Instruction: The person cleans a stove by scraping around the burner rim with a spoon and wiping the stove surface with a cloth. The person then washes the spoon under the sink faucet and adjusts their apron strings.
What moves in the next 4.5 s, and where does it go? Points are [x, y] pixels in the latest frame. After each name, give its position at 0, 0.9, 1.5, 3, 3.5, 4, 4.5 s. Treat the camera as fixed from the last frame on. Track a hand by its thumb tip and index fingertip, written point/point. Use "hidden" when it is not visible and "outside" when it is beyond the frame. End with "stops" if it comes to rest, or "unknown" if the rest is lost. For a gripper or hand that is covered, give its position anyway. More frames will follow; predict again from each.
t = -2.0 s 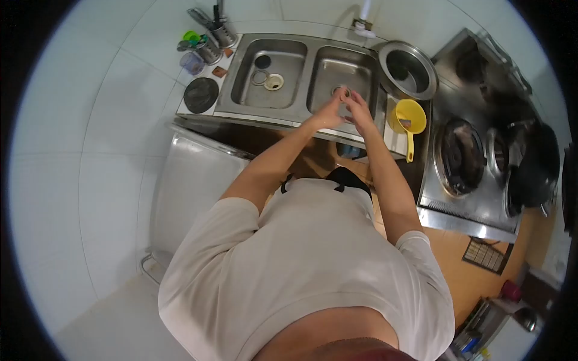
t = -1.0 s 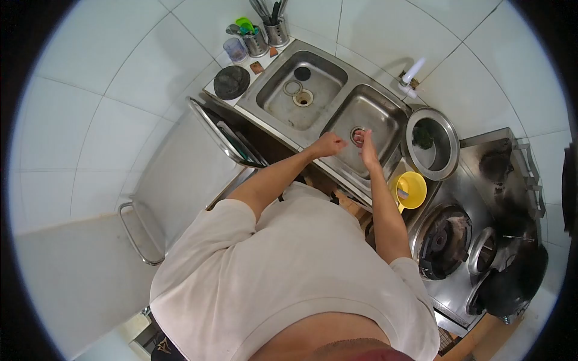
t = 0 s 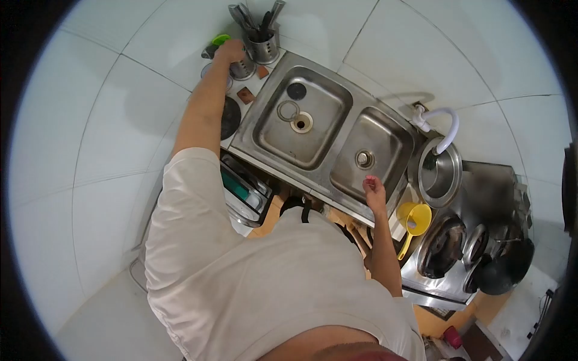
metal spoon: hidden [333, 144] [417, 284] [437, 280] [435, 280] [434, 279] [429, 280]
left hand: [239, 54]/[239, 48] [322, 120]/[326, 112] [387, 255]/[390, 251] [347, 303]/[348, 299] [358, 303]/[359, 300] stops
right hand: [365, 183]/[366, 178] [360, 180]/[370, 162] [417, 288]/[416, 286] [433, 288]/[436, 283] [432, 288]/[436, 282] [431, 287]/[435, 281] [427, 287]/[431, 279]

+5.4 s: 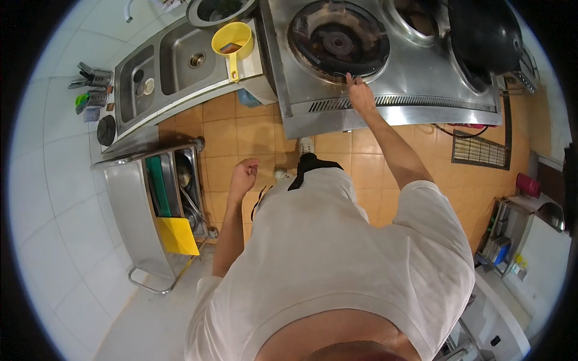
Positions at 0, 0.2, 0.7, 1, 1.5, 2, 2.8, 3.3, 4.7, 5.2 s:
metal spoon: [345, 75] [346, 77] [367, 78] [363, 80] [363, 81] [365, 78] [368, 80] [387, 71] [382, 86] [385, 82]
left hand: [255, 167]/[257, 162] [256, 168]/[258, 163] [256, 169]/[259, 165] [256, 167]/[258, 163] [259, 163]/[262, 159] [266, 157]/[267, 154] [266, 156]/[268, 152] [264, 159]/[267, 156] [310, 156]/[312, 150] [305, 155]/[307, 150]
right hand: [354, 88]/[349, 74] [355, 89]/[350, 75] [375, 85]/[369, 75] [374, 91]/[367, 79] [373, 94]/[365, 82] [374, 93]/[367, 79] [375, 95]/[370, 80] [393, 74]/[393, 80] [388, 84]/[390, 86] [391, 87]/[393, 87]

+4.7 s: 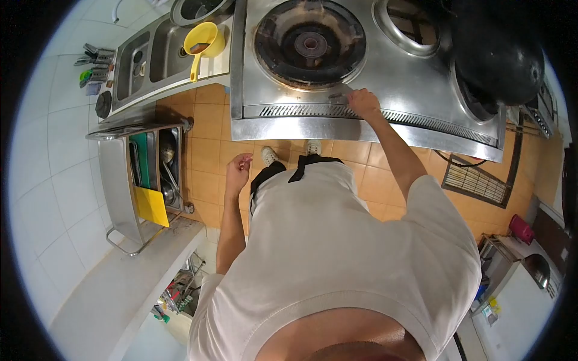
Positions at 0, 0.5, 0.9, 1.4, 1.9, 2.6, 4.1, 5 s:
metal spoon: [346, 96] [349, 92] [346, 94] [317, 89] [284, 52] [278, 48] [271, 55] [275, 56]
left hand: [247, 160]/[250, 155] [244, 159]/[247, 154] [244, 157]/[247, 151] [239, 159]/[243, 154] [219, 159]/[223, 154] [215, 165]/[218, 159] [220, 174]/[222, 169] [186, 159]/[188, 155]
right hand: [352, 95]/[356, 96] [354, 97]/[358, 98] [352, 100]/[351, 100] [325, 105]/[321, 89] [290, 58]/[287, 53] [287, 51]/[282, 47] [275, 48]/[277, 49] [280, 49]/[283, 49]

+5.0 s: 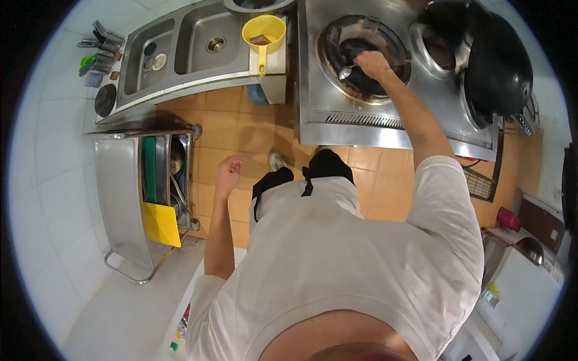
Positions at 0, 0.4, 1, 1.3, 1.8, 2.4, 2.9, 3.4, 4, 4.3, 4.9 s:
metal spoon: [352, 66] [365, 74] [366, 85] [363, 92] [363, 94] [361, 101] [359, 101] [346, 99] [364, 114] [374, 110] [372, 114]
left hand: [238, 163]/[241, 159] [247, 156]/[250, 152] [251, 150]/[254, 145] [253, 151]/[256, 147] [256, 153]/[260, 148] [262, 153]/[265, 149] [261, 158]/[266, 153] [264, 160]/[269, 156] [269, 158]/[272, 156] [268, 157]/[273, 153] [275, 153]/[279, 150]
right hand: [360, 61]/[359, 61] [368, 90]/[368, 77] [367, 102]/[369, 87] [367, 107]/[367, 93] [365, 108]/[366, 94] [365, 113]/[364, 100] [367, 105]/[360, 100] [354, 102]/[347, 99] [369, 116]/[364, 113] [378, 114]/[374, 109] [379, 119]/[374, 113]

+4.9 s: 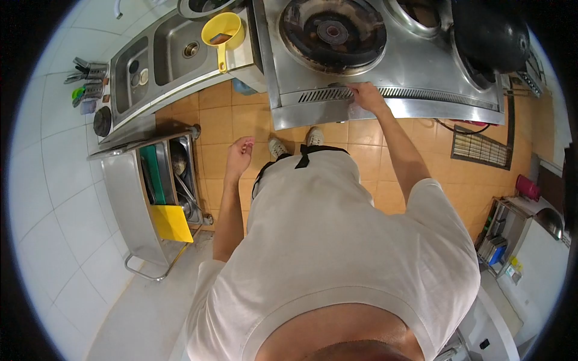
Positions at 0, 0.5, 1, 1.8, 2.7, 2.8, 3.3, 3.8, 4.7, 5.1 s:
metal spoon: [346, 86] [348, 86] [343, 90] [350, 90] [349, 87] [349, 87] [329, 86] [333, 87] [397, 53] [406, 71]
left hand: [250, 143]/[253, 139] [250, 146]/[254, 142] [250, 148]/[255, 143] [250, 147]/[255, 142] [253, 145]/[257, 141] [254, 145]/[258, 140] [254, 146]/[258, 141] [254, 144]/[259, 140] [259, 144]/[263, 139] [261, 142]/[266, 137]
right hand: [354, 90]/[349, 85] [356, 90]/[350, 87] [351, 93]/[345, 91] [358, 93]/[353, 91] [359, 91]/[352, 88] [357, 90]/[352, 86] [339, 88]/[333, 85] [342, 90]/[335, 87] [406, 59]/[400, 55] [411, 77]/[407, 73]

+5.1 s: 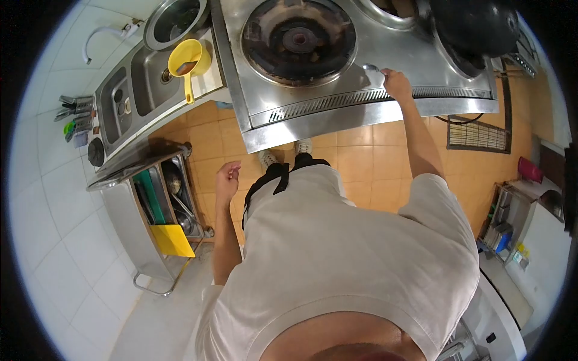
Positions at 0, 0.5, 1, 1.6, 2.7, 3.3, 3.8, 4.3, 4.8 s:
metal spoon: [380, 71] [375, 83] [369, 91] [327, 78] [323, 87] [323, 87] [323, 87] [322, 87] [322, 81]
left hand: [235, 168]/[239, 163] [236, 166]/[239, 162] [234, 172]/[237, 166] [231, 176]/[235, 169] [165, 178]/[133, 140] [169, 322]/[127, 327] [225, 287]/[190, 277] [113, 308]/[71, 315] [243, 156]/[244, 142]
right hand: [386, 78]/[382, 73] [382, 87]/[377, 82] [375, 91]/[370, 88] [339, 88]/[328, 75] [333, 93]/[327, 85] stops

